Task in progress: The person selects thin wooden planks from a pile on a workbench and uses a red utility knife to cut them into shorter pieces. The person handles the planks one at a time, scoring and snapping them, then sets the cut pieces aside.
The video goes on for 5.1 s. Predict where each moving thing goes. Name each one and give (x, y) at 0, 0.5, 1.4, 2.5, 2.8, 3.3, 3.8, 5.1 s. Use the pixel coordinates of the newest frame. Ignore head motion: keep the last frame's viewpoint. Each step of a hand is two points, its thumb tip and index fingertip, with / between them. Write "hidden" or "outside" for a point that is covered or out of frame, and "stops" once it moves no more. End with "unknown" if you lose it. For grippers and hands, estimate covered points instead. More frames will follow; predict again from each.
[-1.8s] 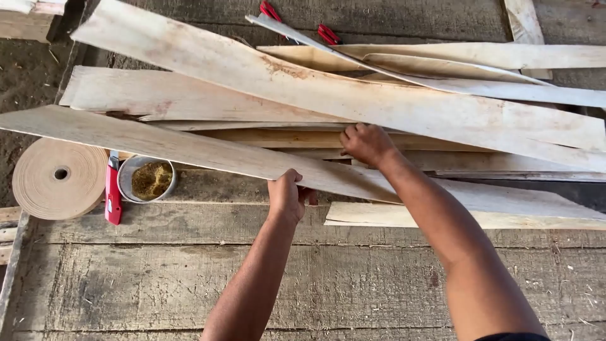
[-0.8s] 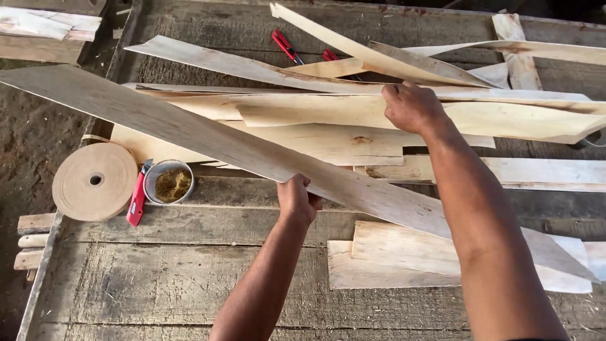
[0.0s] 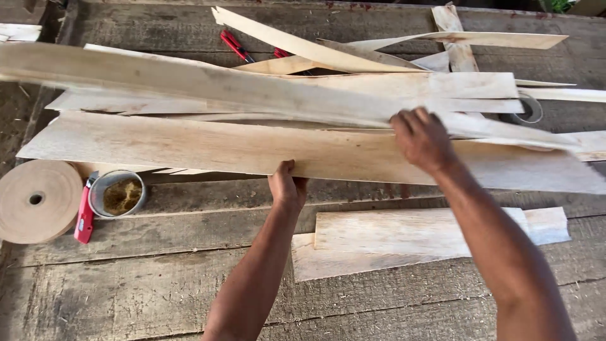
long tan veneer sheet: (298, 153) (167, 141) (123, 153) (123, 153) (123, 153) (123, 153) hidden hidden
yellowish veneer sheet bundle: (275, 97) (297, 175) (276, 189) stops
wide veneer sheets with blue and orange stains: hidden hidden (327, 89) (335, 154) (328, 154) (340, 182) (334, 176) (342, 162)
long curved pale veneer sheets: (327, 85) (327, 85) (300, 72) (268, 97) stops
left hand: (294, 164)/(283, 162) (290, 204)/(287, 197) (278, 155)/(287, 150) (267, 155)/(266, 164) (289, 174)/(284, 179) (291, 205)/(292, 211) (292, 193)/(287, 201) (325, 252)/(320, 248)
right hand: (397, 126)/(392, 120) (373, 174)/(373, 161) (375, 81)/(378, 89) (412, 185)/(412, 195) (438, 185)/(438, 197) (384, 155)/(389, 155) (401, 243)/(406, 242) (444, 245)/(440, 248)

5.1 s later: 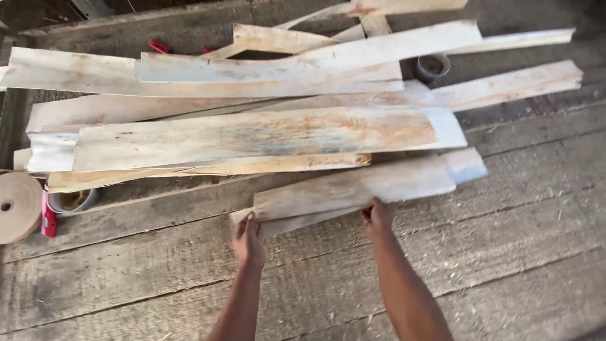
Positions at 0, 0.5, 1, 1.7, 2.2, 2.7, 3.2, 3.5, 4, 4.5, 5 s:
yellowish veneer sheet bundle: (213, 170) (213, 170) (213, 170) (231, 172) (232, 163) (227, 160) (252, 164) stops
wide veneer sheets with blue and orange stains: (260, 136) (260, 136) (260, 136) (284, 136) (287, 125) (284, 118) (297, 117) (305, 116) (300, 122) (299, 119) (306, 112)
pair of short veneer sheets: (355, 192) (412, 188) (358, 109) (347, 90) stops
stack of narrow veneer strips: (492, 88) (492, 88) (492, 88) (492, 88) (492, 88) (492, 88) (492, 88) (492, 88) (514, 86) (515, 83) (525, 89)
left hand: (251, 215)/(251, 213) (355, 224)/(354, 229) (314, 130)/(317, 137) (316, 141)/(307, 171) (316, 128)/(302, 154) (313, 130)/(300, 147) (374, 135)/(382, 143) (398, 125)/(401, 135) (399, 130)/(399, 135) (398, 127)/(398, 129) (402, 117)/(404, 118)
right hand: (372, 199)/(371, 202) (440, 198)/(436, 201) (383, 117)/(379, 118) (427, 145)/(413, 153) (416, 126)/(408, 132) (410, 117)/(404, 125) (470, 117)/(457, 126) (474, 106)/(463, 114) (472, 100)/(465, 108) stops

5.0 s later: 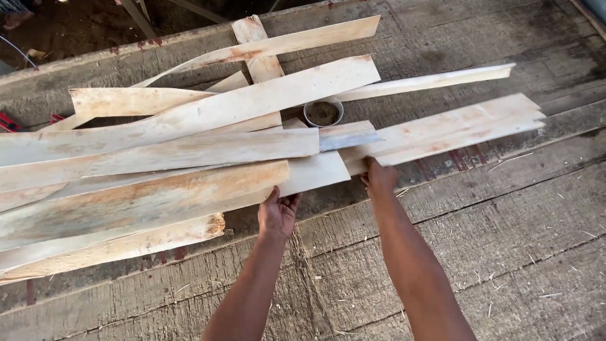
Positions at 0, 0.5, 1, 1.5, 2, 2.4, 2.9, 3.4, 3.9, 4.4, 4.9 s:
narrow pale veneer strip: (436, 134) (402, 172) (399, 190) (421, 276) outside outside outside outside outside outside outside
wide veneer sheets with blue and orange stains: (137, 202) (142, 197) (144, 198) (167, 171) stops
stack of narrow veneer strips: (440, 134) (436, 167) (443, 163) (443, 180) (443, 180) (443, 180) (443, 180) (443, 180) (443, 180) hidden hidden
left hand: (274, 190)/(281, 189) (271, 187)/(279, 184) (271, 187)/(281, 183) (272, 263)/(284, 263) outside outside outside outside outside outside outside
right hand: (366, 156)/(373, 165) (345, 193)/(351, 161) (351, 210)/(349, 180) (369, 284)/(366, 250) outside outside outside outside outside outside outside

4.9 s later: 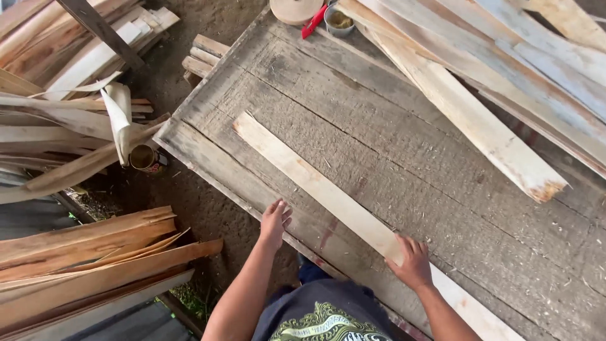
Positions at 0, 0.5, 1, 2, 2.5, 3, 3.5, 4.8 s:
red utility knife: (314, 21) (314, 21) (314, 21) (314, 21) (314, 21) (316, 17) (312, 27) (256, 107)
narrow pale veneer strip: (390, 245) (380, 221) (359, 190) (358, 179) (348, 162) (286, 118) (286, 118) (298, 161)
left hand: (282, 202)/(282, 199) (279, 174)/(279, 175) (274, 143)/(272, 129) (272, 127)/(271, 107) (272, 108)/(260, 85) (272, 109)/(253, 80) (272, 109)/(255, 81) (262, 136)/(245, 107)
right hand: (386, 259)/(396, 234) (385, 224)/(381, 220) (336, 196)/(349, 174) (334, 178)/(335, 171) (309, 110)/(318, 103) (300, 36)/(305, 26) (301, 29)/(303, 30) (255, 113)/(262, 115)

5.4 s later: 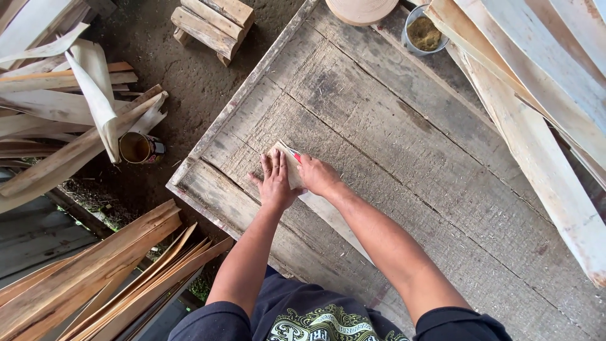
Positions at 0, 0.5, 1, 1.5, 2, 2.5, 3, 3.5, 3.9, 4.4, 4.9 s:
red utility knife: (298, 158) (299, 159) (313, 171) (353, 183) (356, 178) (376, 195) (453, 323) outside outside (465, 302) (461, 288)
narrow pale veneer strip: (346, 230) (345, 231) (361, 245) (386, 263) (422, 287) (422, 287) (422, 287) (428, 292) (424, 284) (454, 294) (465, 285)
left hand: (304, 192)/(283, 153) (304, 192)/(283, 153) (305, 193)/(284, 153) (305, 166)/(289, 159) (308, 153)/(298, 153) (309, 157)/(302, 149) (421, 289)/(424, 290) (409, 301)/(431, 278) (389, 271)/(411, 262) (413, 271)/(418, 250) (385, 266)/(395, 238)
right hand: (300, 170)/(305, 168) (301, 169)/(306, 169) (315, 182)/(319, 180) (339, 193)/(351, 187) (336, 173)/(341, 176) (355, 186)/(359, 187) (433, 294)/(435, 297) outside (446, 330)/(449, 339) (450, 295)/(457, 298) (437, 291)/(459, 265)

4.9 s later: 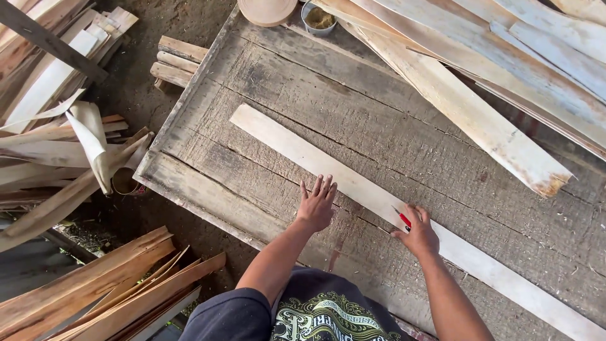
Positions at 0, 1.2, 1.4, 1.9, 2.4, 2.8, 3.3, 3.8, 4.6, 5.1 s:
red utility knife: (404, 220) (340, 208) (311, 189) (329, 185) (330, 215) (348, 236) (350, 233) (355, 234) (348, 200) (330, 180)
narrow pale veneer strip: (417, 224) (412, 229) (406, 228) (412, 224) (418, 246) (422, 246) (424, 246) (440, 250) (476, 213) (454, 205)
left hand: (331, 212)/(335, 186) (260, 165)/(251, 148) (261, 162)/(260, 151) (286, 160)/(284, 156) (270, 165)/(280, 162) (281, 182)/(293, 162) (287, 181)/(297, 161) (281, 183)/(292, 164) (295, 166)/(303, 144) (296, 169)/(304, 147)
right hand: (392, 234)/(407, 206) (334, 216)/(347, 189) (306, 196)/(319, 170) (324, 184)/(332, 180) (319, 213)/(325, 208) (342, 221)/(353, 229) (349, 215)/(359, 225) (356, 221)/(363, 230) (340, 189)/(351, 192) (320, 180)/(327, 184)

